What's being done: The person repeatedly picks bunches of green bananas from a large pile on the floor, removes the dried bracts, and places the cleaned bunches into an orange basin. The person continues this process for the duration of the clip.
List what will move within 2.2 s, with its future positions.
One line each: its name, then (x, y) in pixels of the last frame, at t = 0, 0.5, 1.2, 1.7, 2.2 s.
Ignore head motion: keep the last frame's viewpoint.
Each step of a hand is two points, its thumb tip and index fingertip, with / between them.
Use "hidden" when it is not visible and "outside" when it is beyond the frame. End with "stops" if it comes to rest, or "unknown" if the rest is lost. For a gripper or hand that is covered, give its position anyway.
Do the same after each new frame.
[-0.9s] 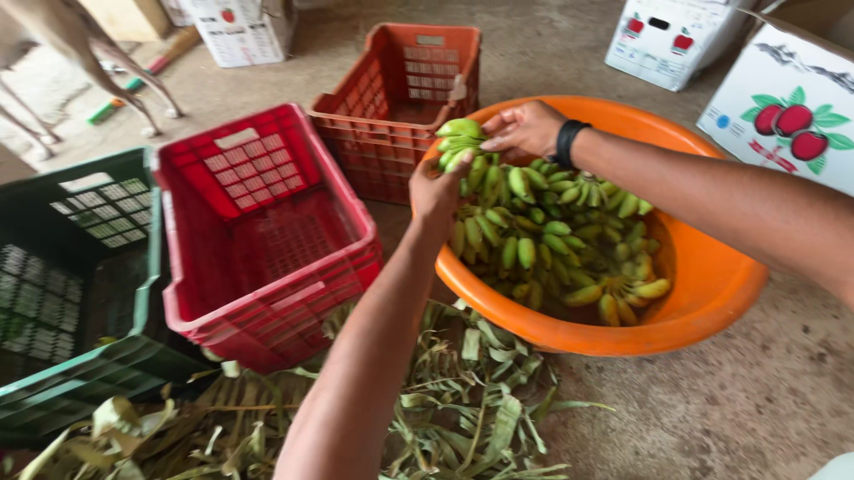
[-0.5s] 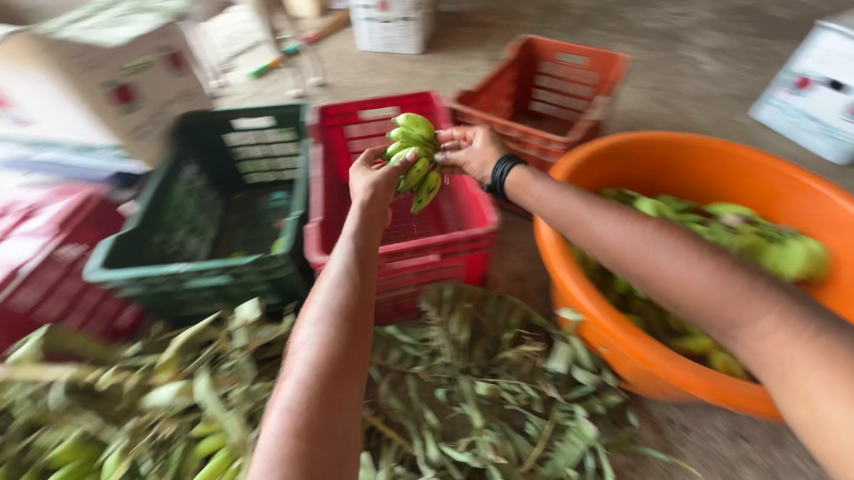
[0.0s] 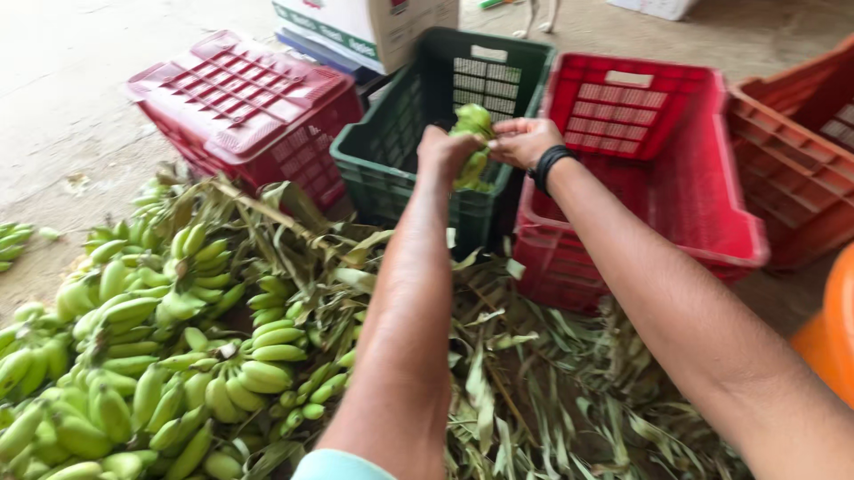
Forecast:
left hand: (479, 135)/(456, 139) (478, 143)/(462, 169) outside outside outside
right hand: (493, 142)/(495, 129) (625, 199)/(623, 199) outside outside outside

